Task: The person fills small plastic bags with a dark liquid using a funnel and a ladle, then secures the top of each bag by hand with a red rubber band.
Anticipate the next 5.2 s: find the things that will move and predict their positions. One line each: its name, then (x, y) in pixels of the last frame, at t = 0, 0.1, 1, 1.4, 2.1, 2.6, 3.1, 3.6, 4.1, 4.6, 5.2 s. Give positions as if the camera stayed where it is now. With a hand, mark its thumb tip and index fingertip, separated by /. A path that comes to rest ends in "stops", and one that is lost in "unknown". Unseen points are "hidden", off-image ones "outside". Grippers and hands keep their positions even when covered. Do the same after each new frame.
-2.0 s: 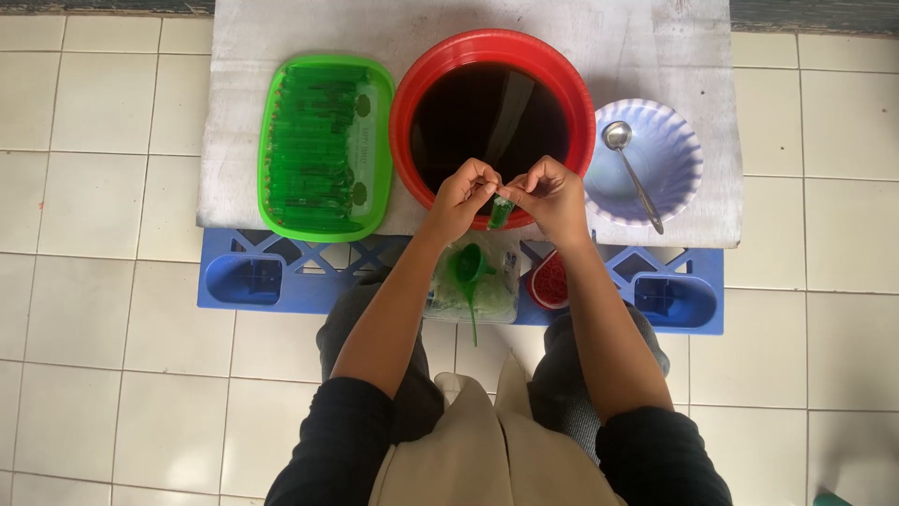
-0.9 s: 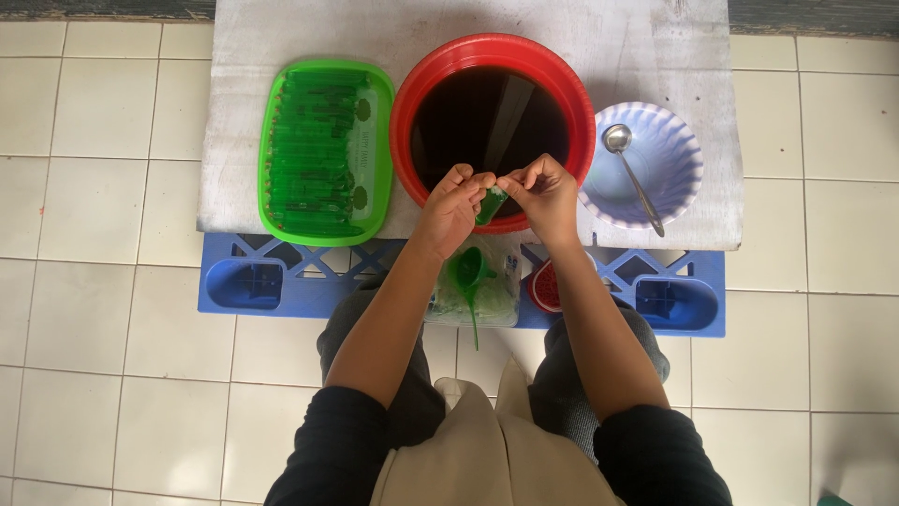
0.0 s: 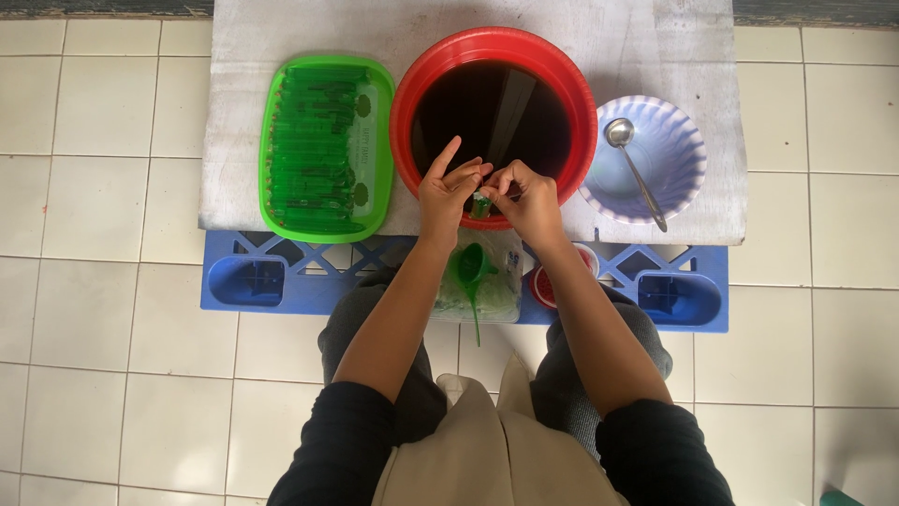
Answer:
filled green plastic tube bag: (480, 205) (480, 208) (485, 200) (481, 193) (498, 196) (499, 212) (499, 217) (500, 216) (458, 191) (460, 176) (437, 174)
left hand: (480, 177)/(461, 138) (481, 178)/(463, 140) (487, 172)/(454, 130) (482, 172)/(451, 131) (492, 181)/(474, 140) (498, 190)/(494, 162) (495, 189)/(491, 167) (492, 184)/(492, 158) (420, 149)/(417, 132) (445, 153)/(452, 146) (421, 153)/(413, 149)
right hand: (484, 188)/(502, 192) (483, 189)/(501, 193) (487, 189)/(507, 187) (480, 208)/(494, 172) (483, 198)/(487, 189) (481, 211)/(491, 203) (480, 211)/(490, 205) (481, 211)/(492, 202) (471, 231)/(470, 171) (484, 190)/(490, 170) (476, 204)/(471, 189)

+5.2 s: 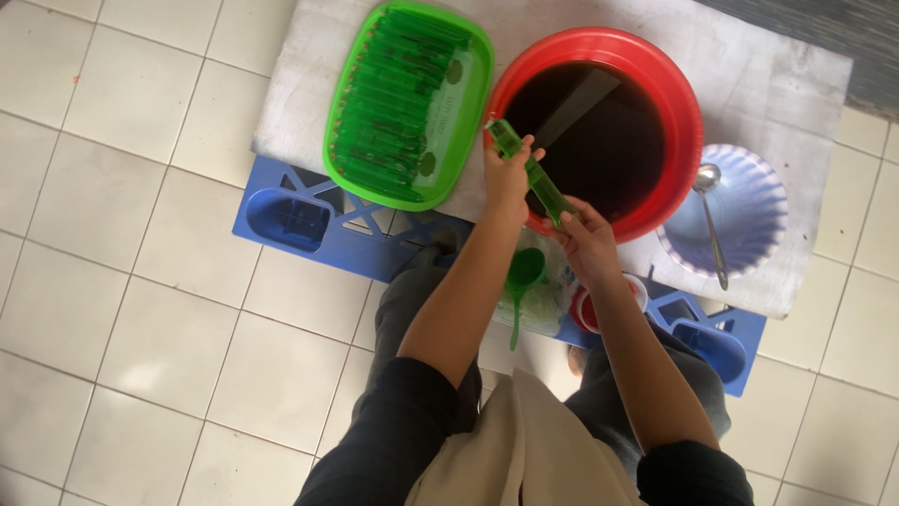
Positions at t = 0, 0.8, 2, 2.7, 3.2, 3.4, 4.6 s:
filled green plastic tube bag: (531, 171) (436, 96) (433, 48) hidden hidden hidden hidden
green plastic funnel: (527, 266) (527, 266) (527, 266) (527, 266) (527, 266) (527, 266) (513, 245)
left hand: (525, 146)/(512, 138) (455, 106)/(426, 107) (395, 90)/(393, 75) (423, 88)/(422, 71) (487, 162)/(487, 148) (504, 216)/(497, 206) (483, 271)/(486, 250)
right hand: (562, 214)/(561, 197) (479, 134)/(476, 127) (455, 63)/(483, 64) (436, 134)/(432, 127) (538, 274)/(530, 256) (561, 293)/(551, 272) (525, 298)/(519, 277)

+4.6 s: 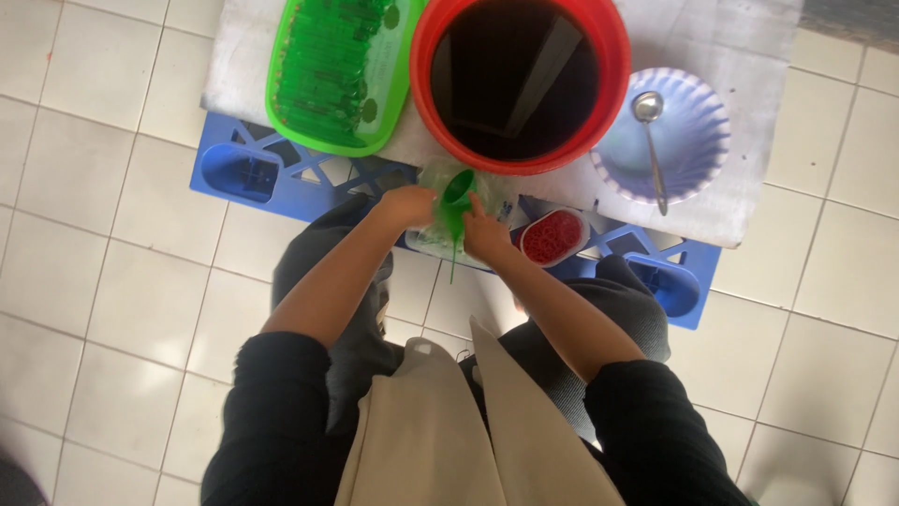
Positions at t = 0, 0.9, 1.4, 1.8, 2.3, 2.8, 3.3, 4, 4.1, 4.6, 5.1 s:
green plastic funnel: (458, 190) (490, 191) (489, 174) (510, 145) (505, 106) (513, 83) (534, 70) (531, 84) (532, 86) (529, 98) (528, 81)
clear plastic tube bag: hidden hidden hidden hidden (478, 151) (503, 150) (495, 132) (497, 126) (498, 127) (493, 134) (483, 133)
left hand: (427, 216)/(433, 197) (459, 173)/(456, 162) (452, 179)/(452, 177) (466, 173)/(452, 177) (480, 152)/(487, 140) (507, 121)/(500, 115) (497, 116)/(495, 107) (500, 137)/(492, 125) (498, 140)/(491, 127) (499, 131)/(497, 128) (491, 109)/(500, 118)
right hand: (470, 241)/(466, 222) (493, 222)/(491, 222) (486, 204)/(485, 206) (502, 172)/(500, 172) (506, 138)/(526, 124) (501, 127)/(518, 106) (537, 102)/(538, 100) (557, 96)/(554, 106) (559, 97)/(553, 108) (560, 106)/(556, 113) (559, 99)/(551, 108)

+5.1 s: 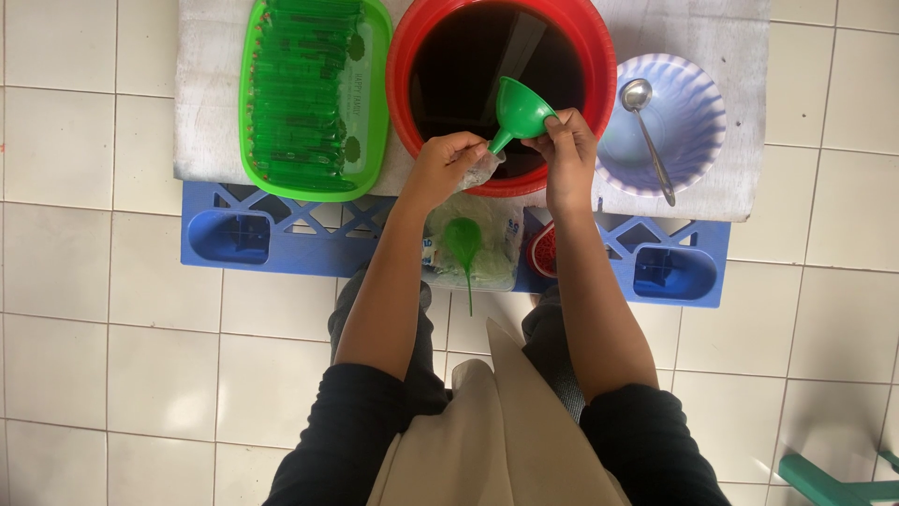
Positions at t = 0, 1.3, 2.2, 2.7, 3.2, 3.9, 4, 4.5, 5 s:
green plastic funnel: (518, 112) (456, 106) (453, 102) (480, 100) (478, 112) (480, 130) (478, 123) stops
green plastic ladle: (462, 247) (464, 241) (525, 165) (519, 147) (527, 94) (509, 100) (529, 77) (513, 156) (507, 108)
clear plastic tube bag: (479, 170) (449, 174) (451, 170) (471, 167) (463, 175) (467, 177) (465, 178) stops
left hand: (483, 145)/(493, 152) (460, 143)/(458, 129) (464, 139)/(456, 121) (485, 134)/(478, 124) (477, 146)/(469, 137) (480, 154)/(471, 139) (478, 155)/(468, 138) stops
right hand: (550, 120)/(542, 128) (461, 270)/(454, 261) (572, 180)/(561, 166) (553, 169)/(543, 156) (561, 130)/(558, 116) (564, 135)/(551, 121) (577, 120)/(571, 104) (537, 173)/(535, 159) (536, 143)/(533, 131)

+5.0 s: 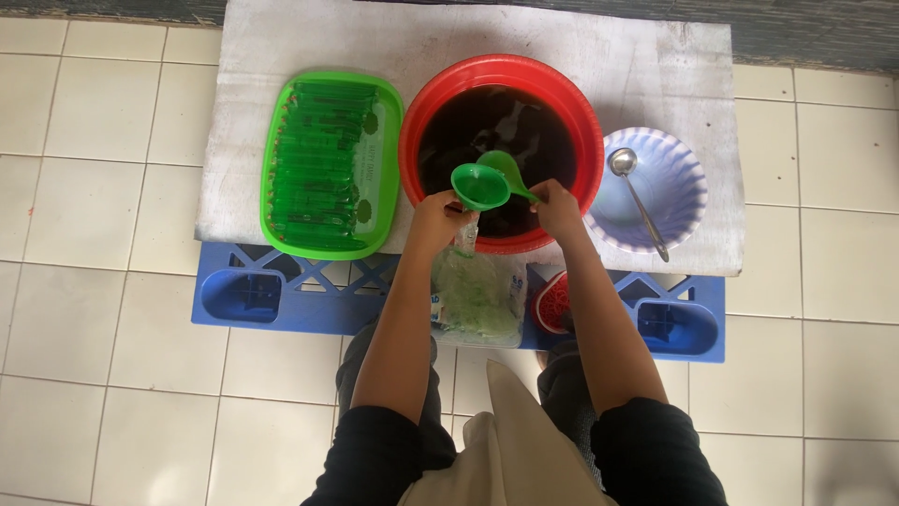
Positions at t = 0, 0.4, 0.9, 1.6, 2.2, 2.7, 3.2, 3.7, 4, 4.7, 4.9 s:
green plastic ladle: (507, 174) (522, 157) (510, 179) (514, 220) (521, 153) (507, 178) (524, 172) (502, 223) (506, 203) (513, 165) (512, 160)
right hand: (535, 205)/(532, 194) (566, 191)/(558, 176) (564, 204)/(551, 189) (537, 226)/(530, 218) (559, 184)/(550, 176) (557, 202)/(545, 192) (559, 199)/(555, 189) (526, 234)/(521, 223) (521, 213)/(517, 206) (564, 195)/(557, 187) (559, 191)/(553, 185)

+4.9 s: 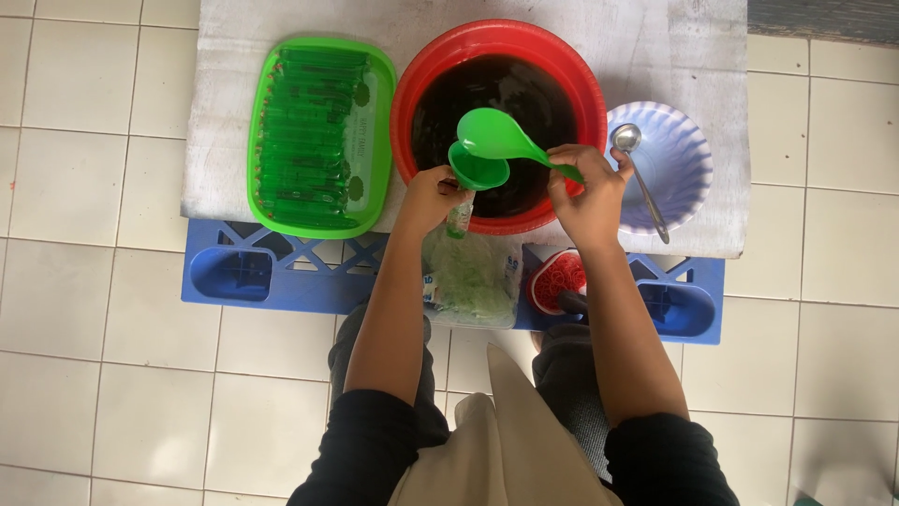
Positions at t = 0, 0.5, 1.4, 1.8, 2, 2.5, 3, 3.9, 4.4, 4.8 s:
green plastic ladle: (506, 138) (506, 189) (516, 130) (540, 121) (529, 167) (508, 190) (514, 138) (524, 179) (496, 205) (515, 187)
right hand: (555, 171)/(548, 165) (533, 200)/(525, 192) (563, 167)/(558, 157) (575, 166)/(573, 157) (558, 188)/(556, 184) (525, 202)/(522, 197) (554, 174)/(549, 163) (559, 207)/(550, 199) (525, 216)/(517, 208) (543, 207)/(535, 198)

